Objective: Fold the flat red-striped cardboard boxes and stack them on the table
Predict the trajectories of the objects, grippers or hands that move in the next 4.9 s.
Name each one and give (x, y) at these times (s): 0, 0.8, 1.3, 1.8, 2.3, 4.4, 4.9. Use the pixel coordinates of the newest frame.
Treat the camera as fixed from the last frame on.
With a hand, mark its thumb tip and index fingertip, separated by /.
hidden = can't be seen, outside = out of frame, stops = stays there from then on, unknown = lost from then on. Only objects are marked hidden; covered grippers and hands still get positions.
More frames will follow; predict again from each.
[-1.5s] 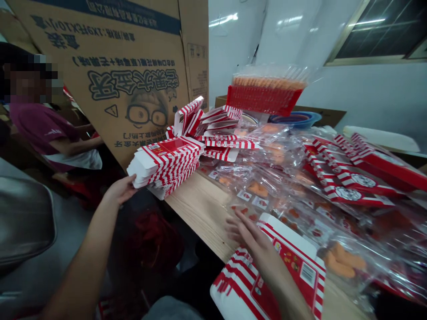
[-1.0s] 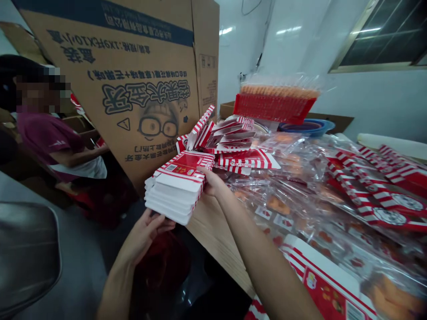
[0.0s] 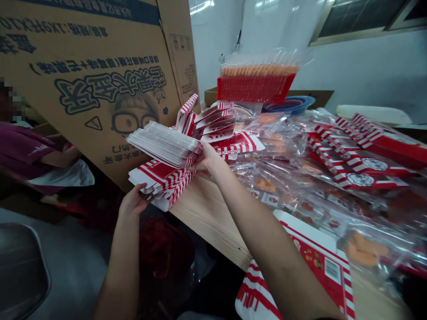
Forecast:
stack of folded red-striped boxes: (165, 146) (159, 172) (174, 170) stops
red-striped cardboard box: (314, 267) (314, 267) (314, 267) (314, 267) (309, 301) outside outside
left hand: (144, 179)/(148, 180) (134, 186)/(138, 179) unknown

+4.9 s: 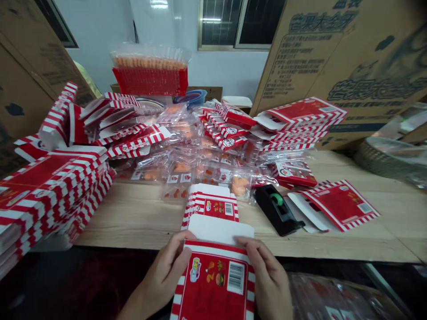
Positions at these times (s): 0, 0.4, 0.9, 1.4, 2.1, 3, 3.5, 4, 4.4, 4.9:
red-striped cardboard box: (213, 284) (214, 295) (218, 299) (222, 306) (223, 313) (222, 315) (168, 284) (163, 297) (159, 311) outside
left hand: (187, 248)/(193, 243) (185, 252)/(194, 248) (192, 271)/(199, 253) (188, 273)/(196, 243) (193, 279)/(206, 255) (182, 269)/(191, 258) (142, 228)/(135, 231) unknown
right hand: (246, 244)/(238, 232) (236, 257)/(240, 262) (230, 255)/(223, 245) (229, 268)/(215, 258) (228, 275)/(211, 272) (236, 292)/(235, 282) (311, 214)/(310, 221) (299, 224)/(297, 230) (249, 257)/(253, 267) outside/(198, 302)

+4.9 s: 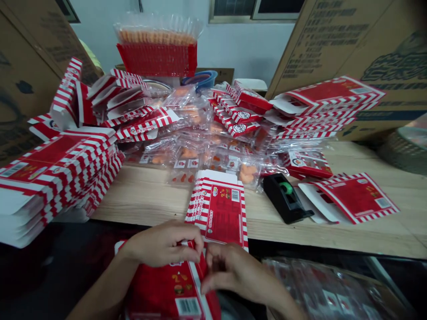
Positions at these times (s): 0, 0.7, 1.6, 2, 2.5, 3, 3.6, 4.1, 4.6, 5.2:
red-striped cardboard box: (168, 284) (132, 197) (125, 196) stops
red-striped cardboard box: (224, 217) (222, 223) (208, 261) (210, 259) (218, 243) (220, 256) (217, 273) (221, 277) (226, 287) (221, 291)
left hand: (203, 259)/(199, 265) (152, 182)/(146, 163) (221, 208)/(200, 222) (214, 210)/(209, 216) (211, 245)/(181, 205) (201, 243)/(204, 221) (194, 229)/(196, 228) (199, 236)/(205, 239) (206, 249)/(205, 238) (189, 247)/(200, 243)
right hand: (198, 294)/(205, 273) (238, 218)/(244, 208) (226, 271)/(221, 234) (220, 265)/(213, 248) (230, 247)/(242, 221) (237, 248)/(223, 238) (253, 234)/(236, 234) (239, 241)/(254, 248) (232, 239)/(235, 241) (252, 261)/(239, 245)

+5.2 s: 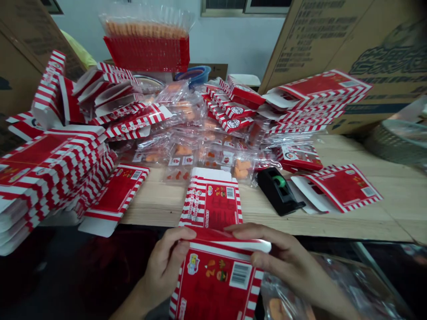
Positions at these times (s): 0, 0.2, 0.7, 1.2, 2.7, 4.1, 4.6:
red-striped cardboard box: (216, 284) (217, 284) (225, 286) hidden (171, 285) (141, 220) (141, 220)
red-striped cardboard box: (220, 204) (220, 204) (220, 204) (220, 204) (220, 204) (226, 237) (202, 252)
left hand: (184, 244)/(195, 238) (185, 244)/(196, 237) (189, 247)/(204, 248) unknown
right hand: (246, 253)/(233, 238) (248, 251)/(237, 240) (257, 249)/(242, 243) (307, 198)/(301, 198) unknown

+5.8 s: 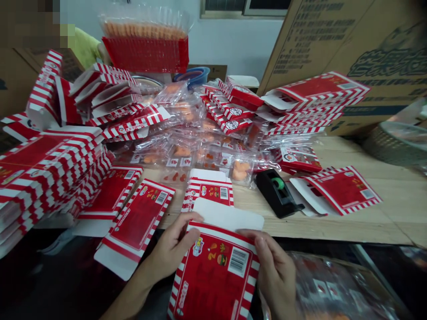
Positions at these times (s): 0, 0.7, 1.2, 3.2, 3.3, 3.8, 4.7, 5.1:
red-striped cardboard box: (215, 271) (217, 275) (220, 279) hidden (202, 260) (202, 278) (111, 201) (100, 197)
red-striped cardboard box: (212, 189) (212, 189) (212, 189) (212, 189) (212, 189) (212, 189) (211, 220) (219, 227)
left hand: (196, 232)/(199, 220) (204, 226)/(211, 225) (198, 233)/(209, 225) unknown
right hand: (254, 235)/(238, 229) (228, 223)/(236, 222) (238, 240)/(224, 232) (296, 210)/(302, 219) (294, 218)/(297, 229) (241, 275)/(249, 271) (224, 222)/(229, 213) (240, 230)/(235, 218)

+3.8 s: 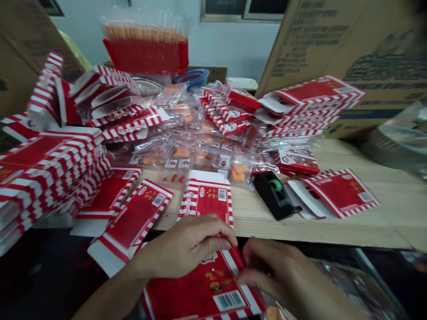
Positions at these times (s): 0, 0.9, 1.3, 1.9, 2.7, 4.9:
red-striped cardboard box: (197, 280) (110, 202) (99, 198) stops
red-striped cardboard box: (211, 200) (208, 222) (216, 229) (191, 258) (213, 251) (216, 274)
left hand: (228, 241)/(241, 251) (140, 181)/(134, 161) (163, 188)/(169, 176) (207, 213)/(192, 227) (199, 237)/(191, 200) unknown
right hand: (237, 278)/(245, 274) (222, 224)/(228, 215) (237, 232)/(233, 221) (205, 275)/(204, 235) (239, 239)/(259, 214) (254, 231)/(249, 219)

